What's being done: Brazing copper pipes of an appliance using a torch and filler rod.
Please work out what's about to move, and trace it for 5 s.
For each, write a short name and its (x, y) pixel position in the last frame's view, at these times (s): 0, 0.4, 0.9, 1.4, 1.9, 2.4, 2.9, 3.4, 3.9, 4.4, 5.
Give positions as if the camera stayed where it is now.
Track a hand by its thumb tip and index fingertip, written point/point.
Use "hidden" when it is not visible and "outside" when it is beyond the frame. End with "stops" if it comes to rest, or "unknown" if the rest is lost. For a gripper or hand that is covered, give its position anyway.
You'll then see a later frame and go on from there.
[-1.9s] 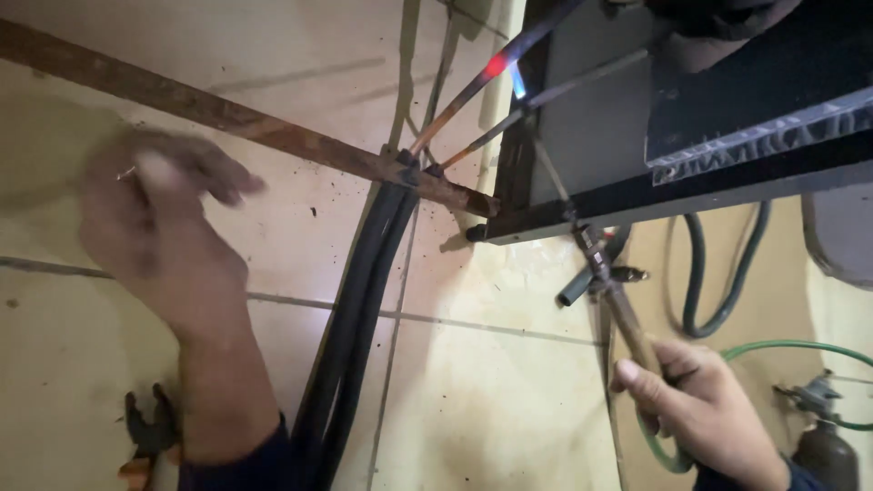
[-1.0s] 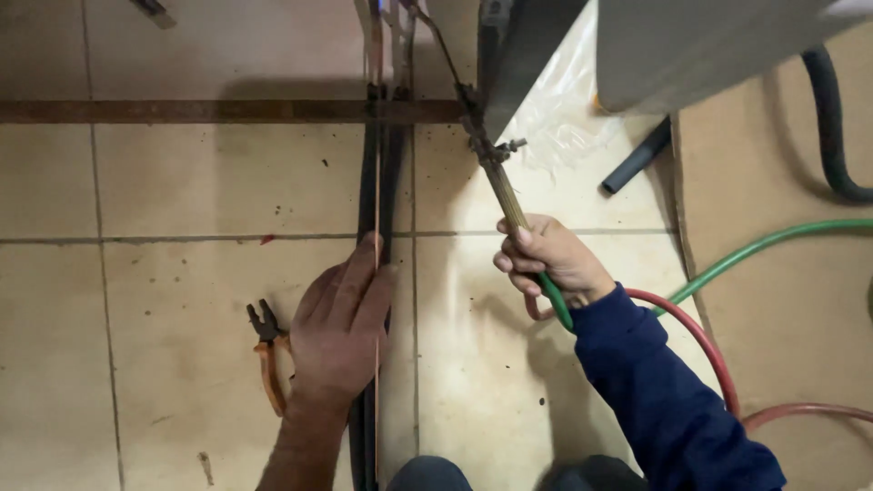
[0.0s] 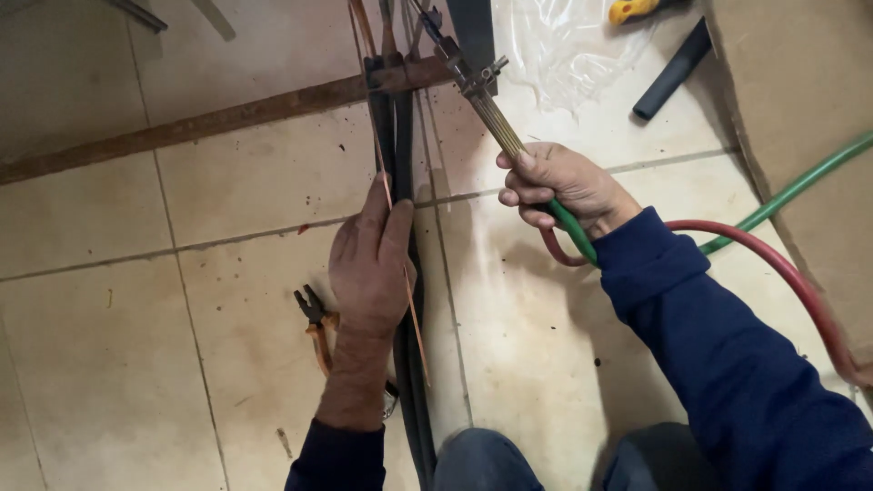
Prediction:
brass gas torch with hoses: (483, 101) (485, 101) (488, 104) (488, 104) (487, 107) (487, 108) (487, 106) (485, 106) (486, 107) (497, 184) (655, 414)
thin copper filler rod: (389, 198) (388, 200) (391, 202) (396, 199) (394, 201) (395, 201) (391, 200) (389, 196) (389, 193) (368, 305) (395, 434)
left hand: (393, 226)/(408, 197) (393, 225)/(404, 205) (399, 220)/(406, 210) (402, 213)/(412, 198) (399, 212)/(409, 199) (400, 214)/(412, 199) (396, 215)/(405, 200) (394, 211)/(404, 197) (392, 211)/(406, 193) (384, 319)/(384, 294) (421, 465)/(431, 425)
right hand: (520, 149)/(499, 162) (522, 150)/(501, 165) (524, 150)/(503, 163) (521, 148)/(501, 164) (521, 151)/(500, 165) (520, 152)/(500, 167) (521, 151)/(501, 166) (520, 151)/(501, 165) (522, 151)/(503, 167) (540, 255)/(546, 274) outside

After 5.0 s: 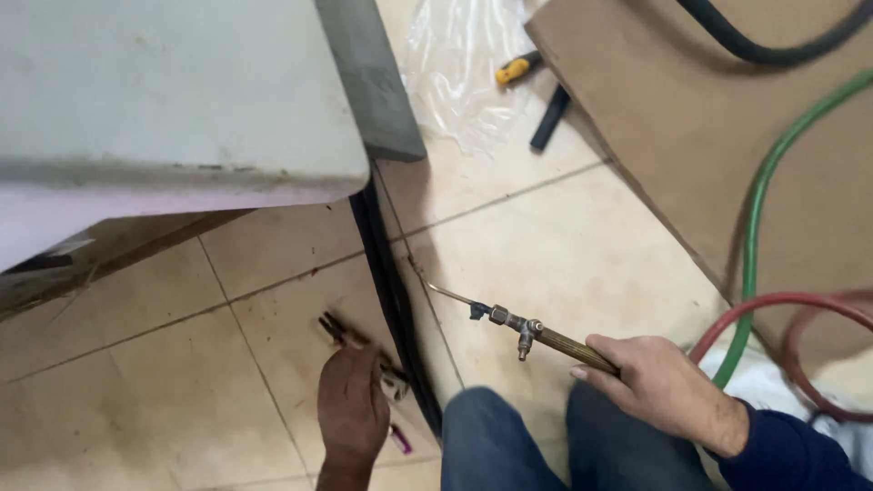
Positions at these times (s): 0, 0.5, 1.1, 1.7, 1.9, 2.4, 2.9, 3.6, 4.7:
brass gas torch with hoses: (527, 329) (549, 355) (513, 394) (485, 416) (482, 433) outside outside outside outside
thin copper filler rod: (374, 375) (400, 439) (371, 435) hidden hidden hidden outside outside outside
purple lighter: (400, 439) (400, 439) (400, 439) (320, 422) (284, 469) outside outside outside outside
left hand: (373, 372)/(374, 345) (386, 438)/(381, 470) (382, 418)/(371, 417) (332, 408)/(328, 400) (294, 448)/(293, 425) outside outside outside outside
right hand: (582, 375)/(597, 369) (599, 394)/(617, 395) (567, 435)/(583, 431) (525, 474)/(543, 456) (525, 489)/(539, 465) outside outside outside outside

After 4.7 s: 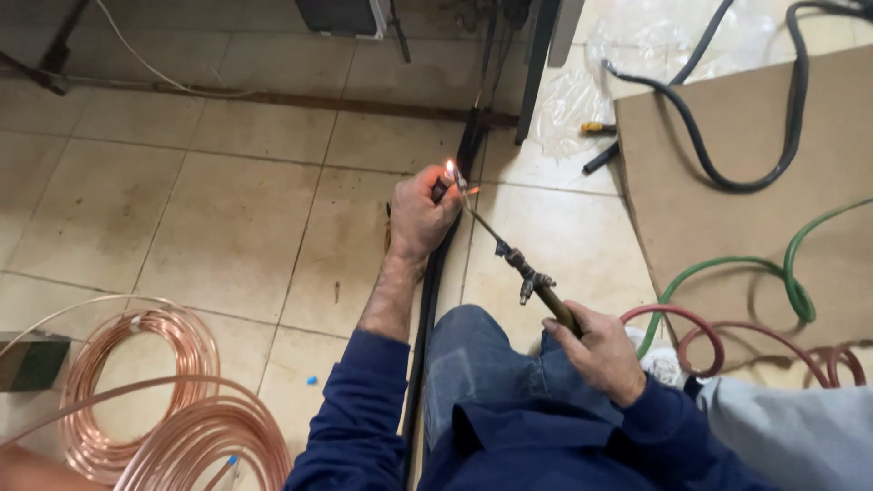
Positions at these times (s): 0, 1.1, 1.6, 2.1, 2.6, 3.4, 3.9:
brass gas torch with hoses: (529, 276) (527, 266) (530, 272) (526, 252) (522, 251) (540, 262) (538, 263)
thin copper filler rod: (467, 192) hidden (450, 160) (505, 300) (524, 291) (480, 177) (487, 179)
purple lighter: (442, 187) (436, 174) (440, 183) (540, 294) (555, 290) (449, 175) (458, 177)
left hand: (459, 191)/(454, 189) (449, 169)/(446, 172) (451, 184)/(447, 183) (543, 271)/(526, 256) (544, 274)/(542, 273) (464, 171)/(456, 176) (470, 185)/(467, 181)
right hand: (546, 326)/(560, 336) (546, 312)/(553, 306) (547, 321)/(551, 317) (551, 311)/(560, 317) (549, 309)/(551, 304) (555, 312)/(563, 321) (552, 313)/(564, 324)

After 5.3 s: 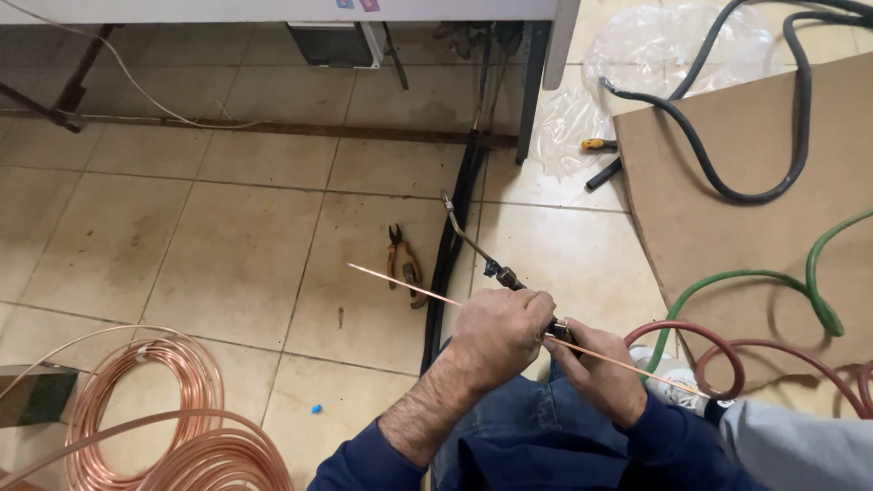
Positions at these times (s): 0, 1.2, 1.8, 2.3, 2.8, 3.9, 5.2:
brass gas torch with hoses: (518, 286) (536, 296) (532, 297) (531, 298) (531, 300) (528, 296) (521, 297)
thin copper filler rod: (527, 330) (468, 218) (471, 210) (471, 220) (450, 223) hidden (491, 352)
purple lighter: (557, 329) (439, 214) (440, 211) (443, 220) (430, 217) (422, 258) (484, 332)
left hand: (541, 313)/(535, 315) (456, 218)/(447, 218) (452, 220)/(448, 219) (456, 225)/(454, 224) (450, 219)/(442, 223) (440, 249)/(438, 260) (511, 317)/(488, 310)
right hand: (549, 345)/(552, 337) (554, 346)/(564, 352) (552, 347)/(560, 350) (551, 347)/(562, 351) (551, 349)/(560, 351) (549, 348)/(561, 356) (541, 346)/(554, 352)

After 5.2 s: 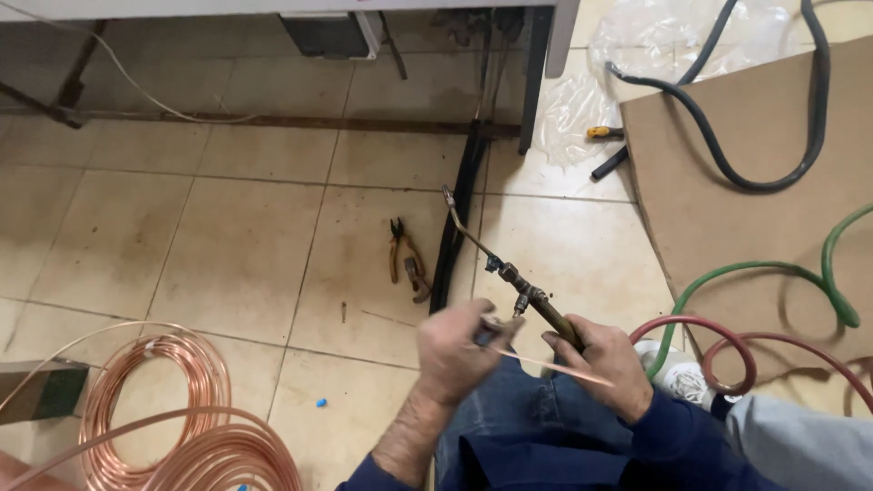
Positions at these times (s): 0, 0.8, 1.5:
thin copper filler rod: (494, 351) (497, 347) (450, 221)
purple lighter: (487, 330) (499, 330) (424, 224)
left hand: (515, 315)/(491, 307) (523, 319)/(502, 321) (440, 225)/(436, 234)

